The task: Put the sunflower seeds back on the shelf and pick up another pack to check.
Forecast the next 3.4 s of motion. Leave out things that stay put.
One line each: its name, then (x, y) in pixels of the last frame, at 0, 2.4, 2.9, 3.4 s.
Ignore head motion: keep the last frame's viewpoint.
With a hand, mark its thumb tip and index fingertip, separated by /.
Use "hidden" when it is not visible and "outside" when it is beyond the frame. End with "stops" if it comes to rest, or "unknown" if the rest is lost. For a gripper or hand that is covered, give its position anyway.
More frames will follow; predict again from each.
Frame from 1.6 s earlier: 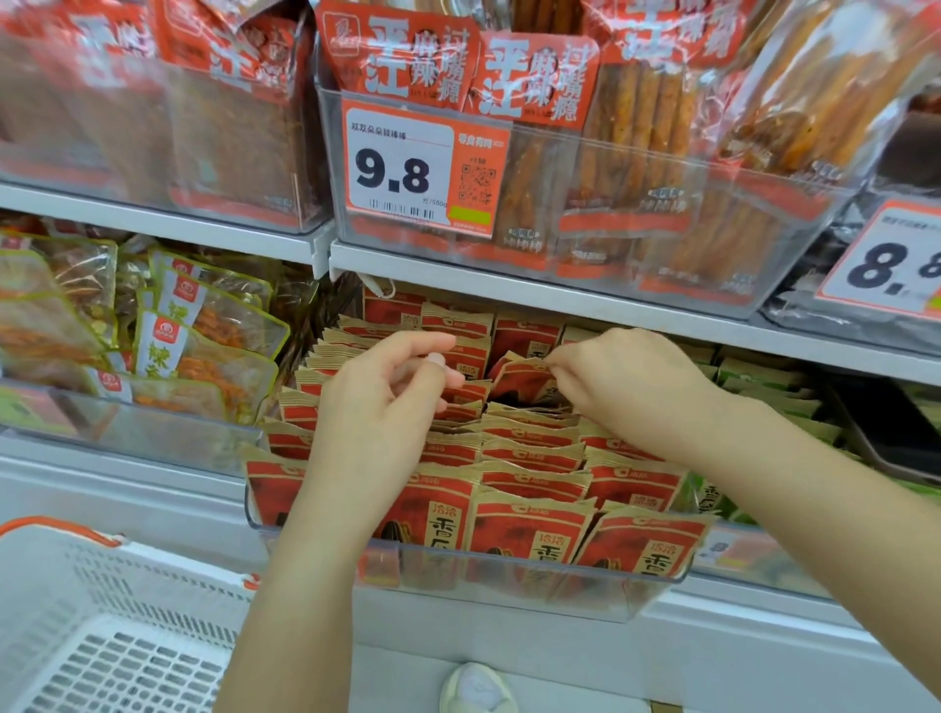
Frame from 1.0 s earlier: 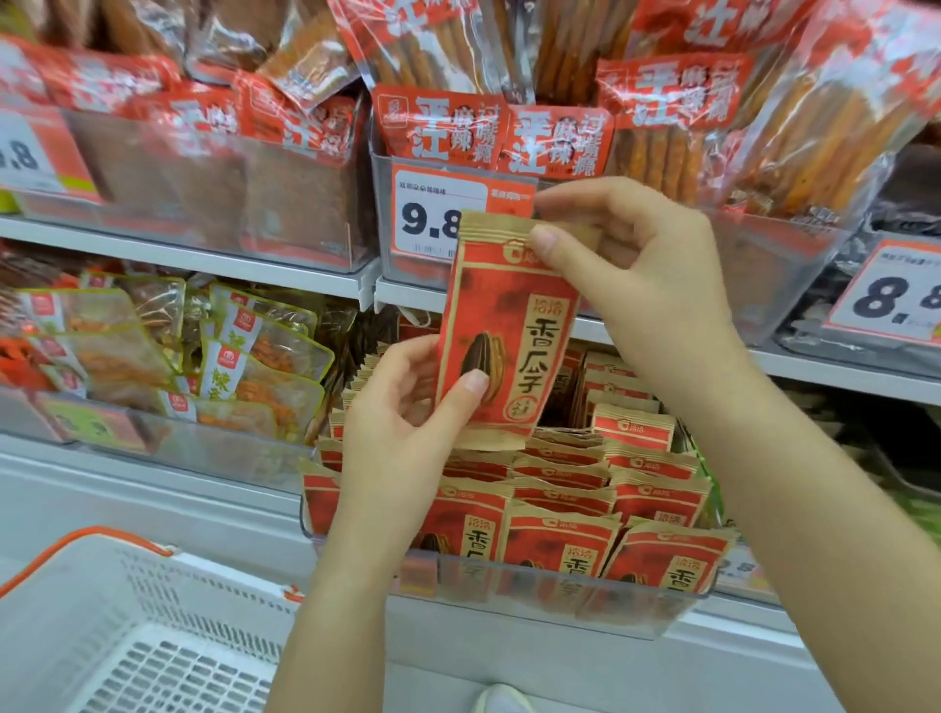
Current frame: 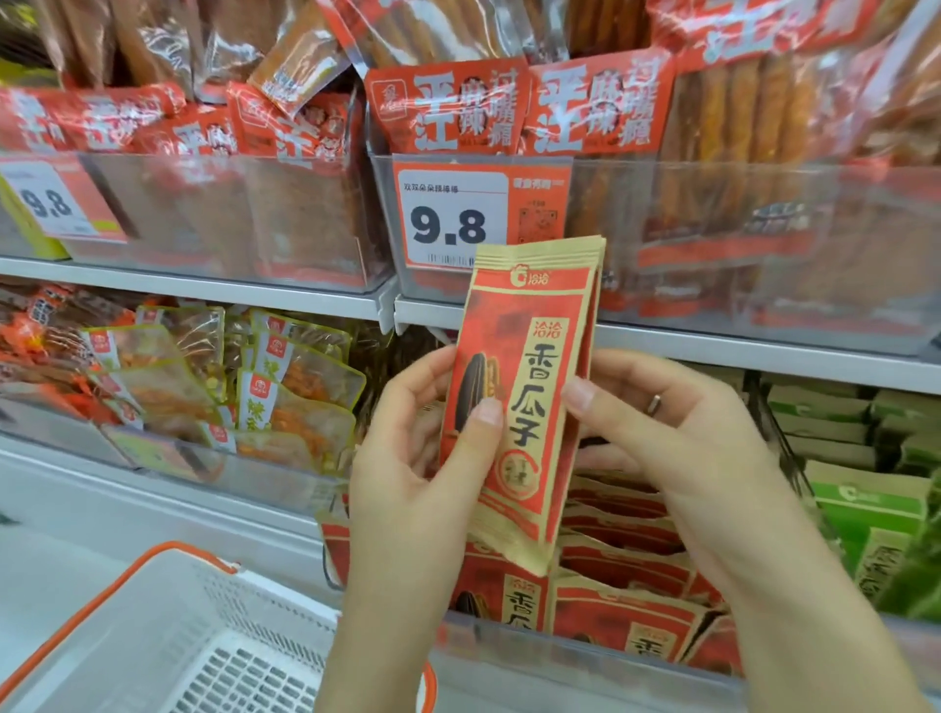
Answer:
red and tan sunflower seed pack: (520, 400) hidden (397, 366) (436, 432)

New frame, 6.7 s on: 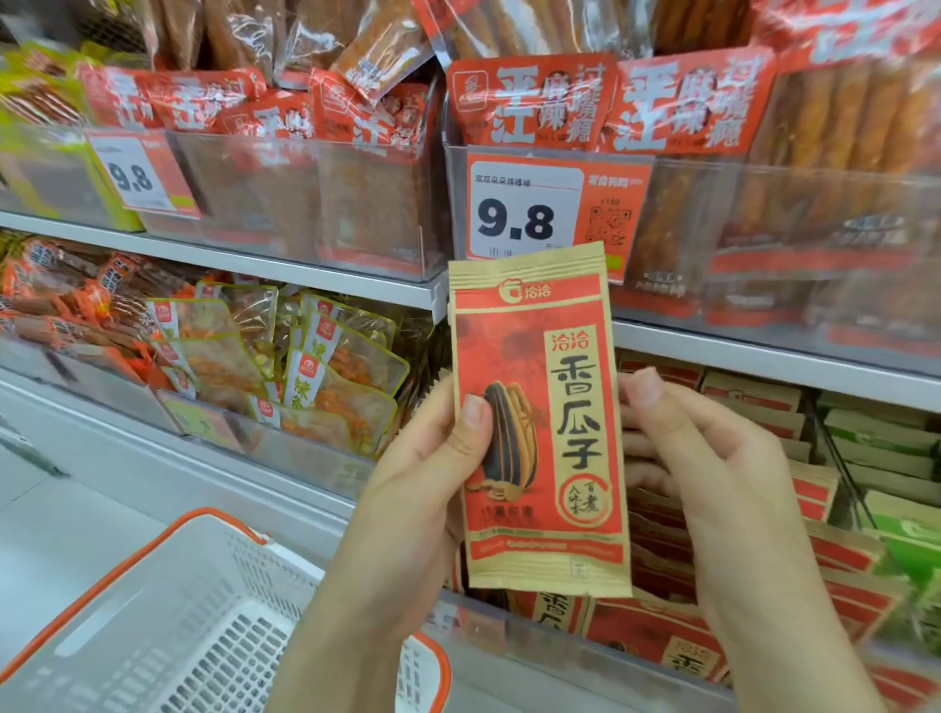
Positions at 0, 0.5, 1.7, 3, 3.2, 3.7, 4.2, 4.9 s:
red and tan sunflower seed pack: (538, 422) (602, 390) (731, 414) (662, 410) (662, 412) (662, 406) (662, 406) hidden
red and tan sunflower seed pack: hidden hidden hidden hidden hidden (654, 474) (661, 452) (647, 382)
left hand: (499, 408)/(539, 381) (549, 465)/(557, 423) (563, 396)/(534, 328) (550, 426)/(550, 348) (550, 420)/(548, 344) (481, 378)/(510, 341) (510, 378)/(546, 353) (605, 442)/(606, 390)
right hand: (626, 375)/(577, 378) (650, 393)/(625, 364) (786, 434)/(772, 402) (681, 389)/(682, 389) (677, 411)/(663, 390) (677, 475)/(632, 431) (676, 421)/(663, 417) (732, 235)/(747, 166)

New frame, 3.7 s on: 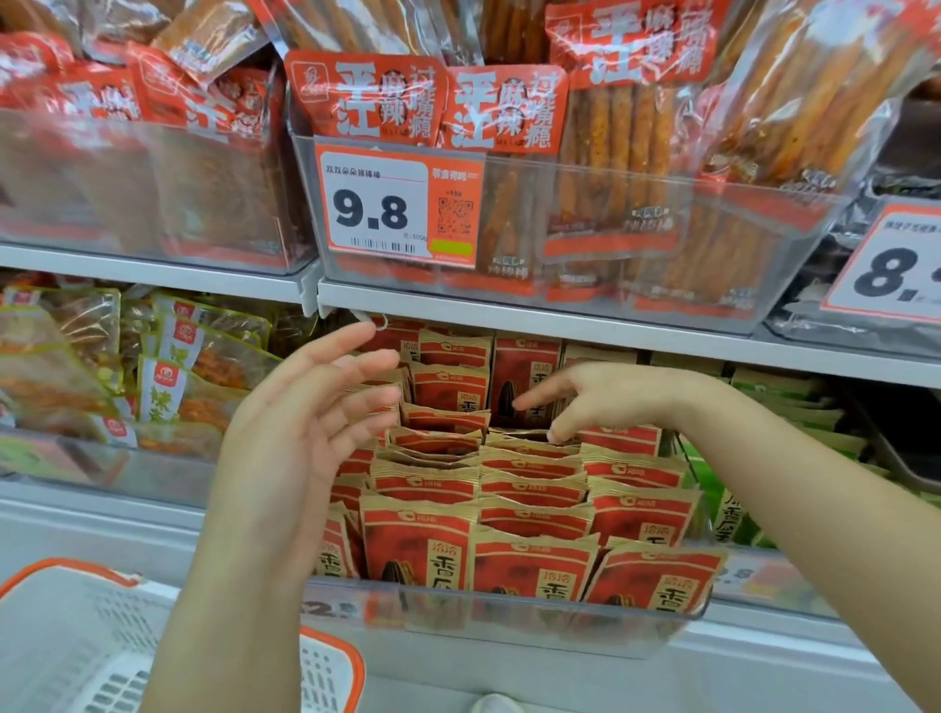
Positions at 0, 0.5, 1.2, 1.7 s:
red and tan sunflower seed pack: (526, 438) (530, 418) (487, 349) (420, 382)
left hand: (349, 363)/(375, 325) (377, 360)/(410, 334) (456, 405)/(462, 362) (387, 397)/(417, 376)
right hand: (543, 435)/(507, 403) (539, 389)/(531, 387) (538, 220)/(546, 164) (462, 385)/(429, 352)

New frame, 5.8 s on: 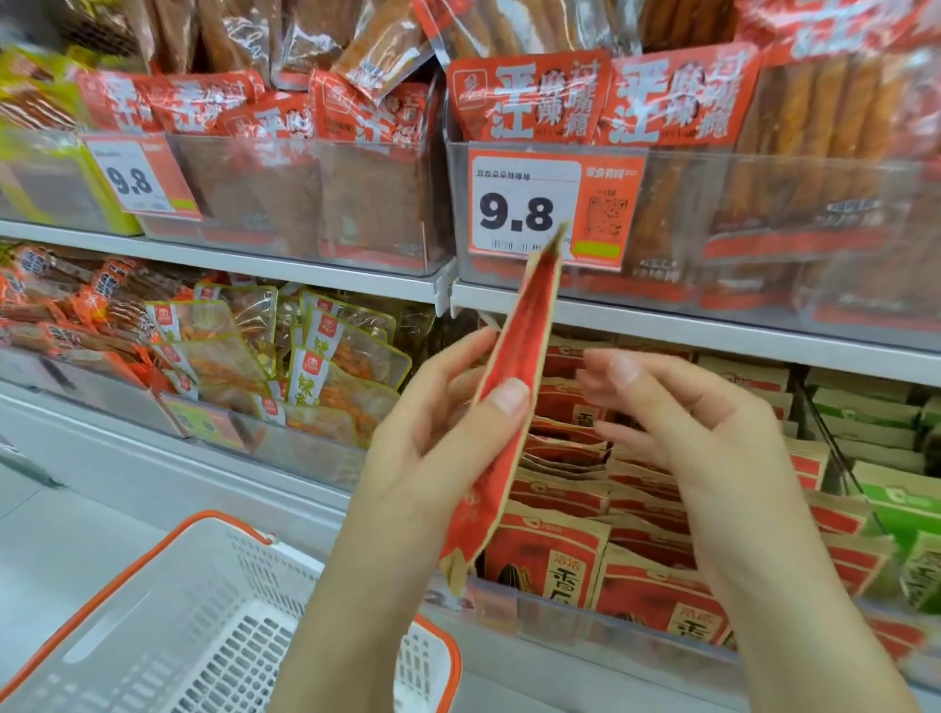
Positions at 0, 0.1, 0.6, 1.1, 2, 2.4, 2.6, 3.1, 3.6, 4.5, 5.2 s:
red and tan sunflower seed pack: (504, 412) (534, 426) (567, 450) (576, 444) (383, 369) (395, 369) (400, 370) (537, 356) (554, 351) (580, 409) (781, 398)
left hand: (550, 408)/(523, 331) (554, 435)/(540, 350) (584, 453)/(581, 387) (584, 446)/(577, 374) unknown
right hand: (618, 366)/(586, 357) (620, 350)/(597, 349) (652, 350)/(610, 363) (657, 351)/(606, 360) (524, 438)/(493, 433) unknown

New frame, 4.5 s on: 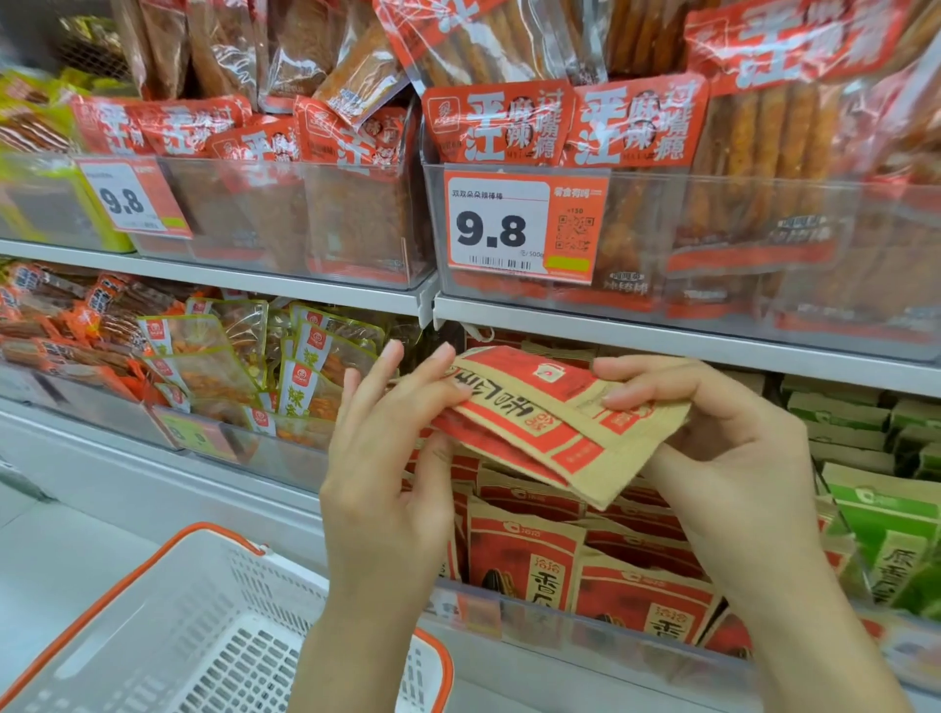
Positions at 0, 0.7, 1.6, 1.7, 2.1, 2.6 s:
red and tan sunflower seed pack: (551, 416) (733, 403) (632, 405) stops
left hand: (436, 422)/(459, 381) (486, 364)/(482, 313) (466, 381)/(448, 316) (470, 386)/(454, 318) (465, 385)/(470, 338) (465, 390)/(470, 339)
right hand: (591, 436)/(604, 419) (783, 419)/(762, 350) (679, 410)/(669, 412) (653, 416)/(646, 414) (631, 423)/(633, 439) (631, 453)/(623, 447)

